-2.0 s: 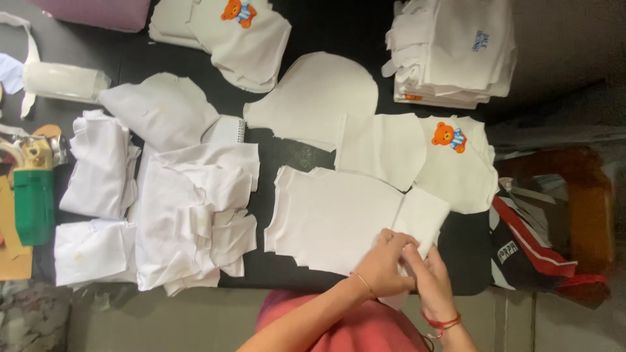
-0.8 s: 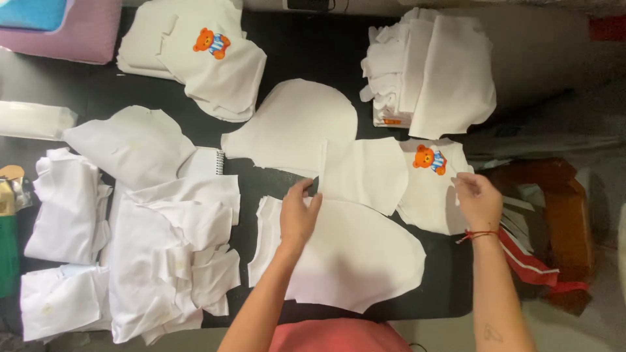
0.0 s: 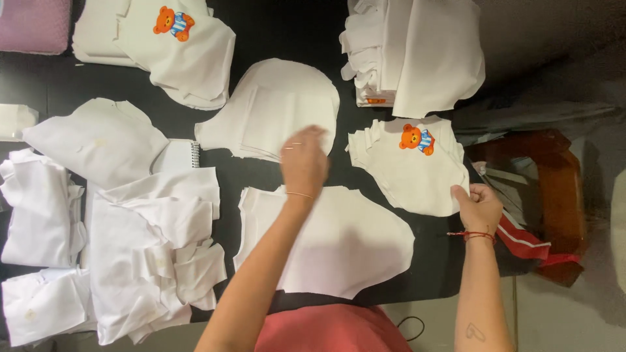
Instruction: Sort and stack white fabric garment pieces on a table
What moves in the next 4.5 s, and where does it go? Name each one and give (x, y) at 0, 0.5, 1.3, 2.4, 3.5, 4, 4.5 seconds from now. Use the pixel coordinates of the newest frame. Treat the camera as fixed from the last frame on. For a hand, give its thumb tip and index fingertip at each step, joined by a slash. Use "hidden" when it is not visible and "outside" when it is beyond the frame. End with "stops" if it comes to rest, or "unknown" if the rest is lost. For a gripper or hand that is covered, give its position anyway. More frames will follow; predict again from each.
stack of small white sleeve pieces: (284, 122) (283, 127) (283, 127) (283, 127) (255, 110) (315, 101) (235, 151)
white panel with blue-striped bear: (413, 166) (419, 167) (413, 172) (316, 242) (311, 239) stops
plain white bodysuit panel: (269, 98) (269, 98) (269, 98) (269, 98) (268, 114) (248, 100) (327, 209)
left hand: (316, 147)/(320, 133) (370, 144)/(365, 131) (350, 130)/(347, 135) (257, 214)/(259, 204) (210, 139)/(205, 137) (164, 84)/(177, 95) (207, 212)/(233, 216)
right hand: (455, 189)/(466, 191) (461, 190)/(469, 193) (464, 193)/(484, 173) (371, 277)/(370, 255) (269, 127)/(268, 123) (374, 109)/(376, 110) (331, 181)/(341, 158)

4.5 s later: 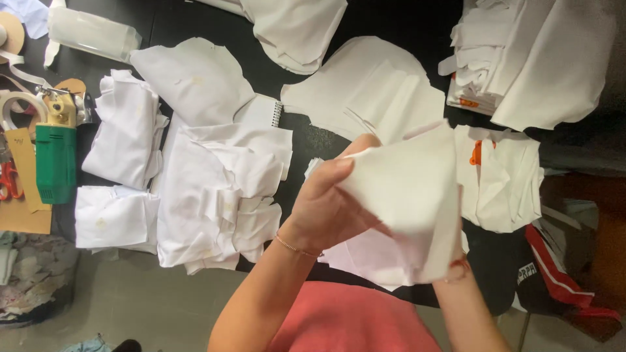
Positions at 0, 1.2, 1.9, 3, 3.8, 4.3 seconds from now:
plain white bodysuit panel: (406, 196) (373, 227) (373, 227) (367, 224) (374, 228) (419, 239)
small white sleeve piece: hidden (400, 106) (404, 103) (407, 248) (390, 242) hidden
left hand: (354, 161)/(364, 173) (420, 154)/(423, 133) (416, 132)/(417, 133) (300, 236)/(302, 226) (312, 222)/(307, 221) (382, 252)/(372, 245)
right hand: (413, 170)/(427, 150) (435, 145)/(435, 134) (425, 134)/(433, 133) (417, 243)/(425, 234) (410, 248)/(412, 236) (443, 248)/(451, 233)

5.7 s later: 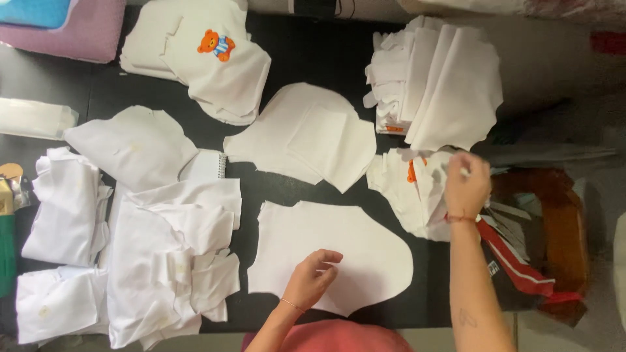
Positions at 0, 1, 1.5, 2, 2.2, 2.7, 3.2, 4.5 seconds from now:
white panel with white-shirted bear: (428, 194) (442, 191) (444, 190) (443, 190) (436, 190) (433, 194) (430, 189) (236, 82)
white panel with red-shirted bear: hidden (435, 158) (435, 158) (435, 158) (435, 158) hidden hidden (422, 189)
left hand: (332, 269)/(341, 261) (355, 171)/(365, 164) (376, 175)/(382, 161) (362, 164)/(368, 158) (362, 166)/(367, 160) (377, 163)/(385, 163) (403, 163)/(394, 153) (286, 221)/(287, 217)
right hand: (456, 161)/(456, 157) (468, 193)/(474, 189) (435, 173)/(456, 166) (431, 166)/(444, 169) (410, 156)/(415, 147) (406, 160)/(414, 156) (413, 172)/(411, 162) (364, 179)/(371, 179)

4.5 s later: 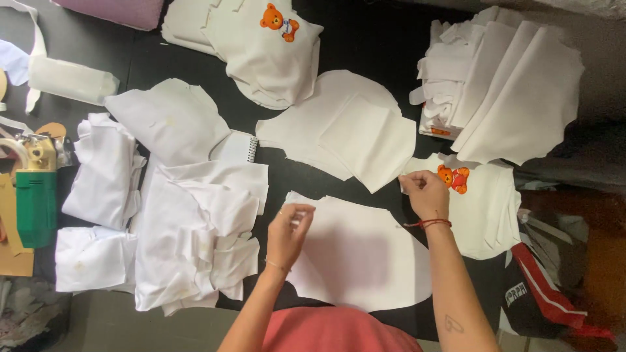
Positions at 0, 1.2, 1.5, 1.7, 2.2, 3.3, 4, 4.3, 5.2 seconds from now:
stack of small white sleeve pieces: (369, 140) (369, 140) (369, 140) (369, 140) (369, 140) (369, 140) (370, 129) (371, 123) (360, 124)
white panel with red-shirted bear: (465, 203) (362, 242) (369, 243) (362, 248) (351, 266) (345, 248) stops
plain white bodysuit panel: (321, 119) (321, 119) (321, 119) (321, 119) (321, 119) (321, 119) (321, 119) (326, 121) (351, 189)
left hand: (312, 214)/(313, 210) (331, 253)/(329, 233) (322, 253)/(323, 230) (297, 229)/(297, 212) (290, 227)/(297, 224) (278, 156)/(281, 151) (299, 133)/(298, 137) (331, 160)/(332, 161) (327, 199)/(335, 157)
right hand: (398, 181)/(406, 180) (394, 238)/(392, 222) (421, 239)/(423, 226) (411, 279)/(427, 262) (404, 297)/(401, 277) (389, 264)/(392, 267) (359, 172)/(357, 149) (385, 141)/(381, 131) (363, 173)/(361, 170)

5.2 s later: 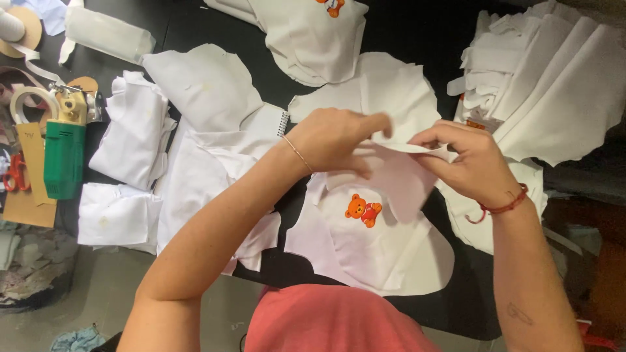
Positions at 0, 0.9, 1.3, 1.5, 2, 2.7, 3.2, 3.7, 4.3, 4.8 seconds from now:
stack of small white sleeve pieces: (399, 93) (399, 93) (399, 93) (399, 93) (399, 93) (405, 101) (406, 103) (408, 102) (400, 111) (400, 111)
plain white bodysuit panel: (386, 171) (368, 230) (364, 232) (356, 232) (362, 237) stops
small white sleeve piece: hidden hidden hidden hidden hidden (406, 105) (409, 107) (410, 107) (429, 69) (374, 228)
left hand: (367, 176)/(381, 135) (308, 252)/(296, 249) (297, 240)/(290, 229) (289, 251)/(285, 238) (337, 190)/(338, 185) (408, 140)/(406, 141) (406, 138)/(405, 139) (407, 138)/(404, 139) (403, 84)/(406, 91) (333, 208)/(336, 206)
right hand: (412, 152)/(411, 149) (401, 279)/(389, 272) (385, 293)/(379, 290) (386, 289)/(377, 285) (413, 206)/(410, 200) (423, 141)/(426, 135) (411, 140)/(423, 130) (413, 140)/(426, 128) (420, 144)/(445, 128) (400, 237)/(407, 214)

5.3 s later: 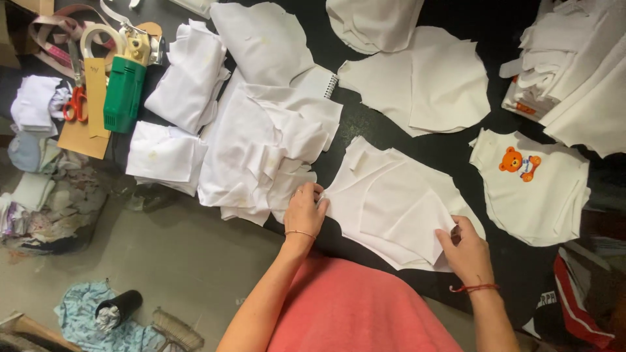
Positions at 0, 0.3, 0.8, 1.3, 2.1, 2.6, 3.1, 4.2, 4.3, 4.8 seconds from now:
plain white bodysuit panel: (389, 205) (391, 205) (393, 206) (393, 206) (391, 204) (394, 202) (403, 203) (466, 236) (480, 238) outside
left hand: (326, 203)/(319, 192) (324, 204)/(316, 197) (325, 204)/(317, 195) (325, 201)/(319, 197) (327, 199)/(317, 192) (327, 199)/(318, 193) (338, 209)/(333, 209) (454, 272)/(468, 264) (465, 295)/(484, 292) (431, 223)/(437, 213)
right hand: (438, 231)/(447, 222) (440, 237)/(453, 224) (437, 240)/(450, 227) (439, 243)/(449, 229) (414, 254)/(410, 244) (391, 246)/(386, 239) (337, 199)/(338, 204) (472, 242)/(474, 235) (502, 244)/(512, 238) outside

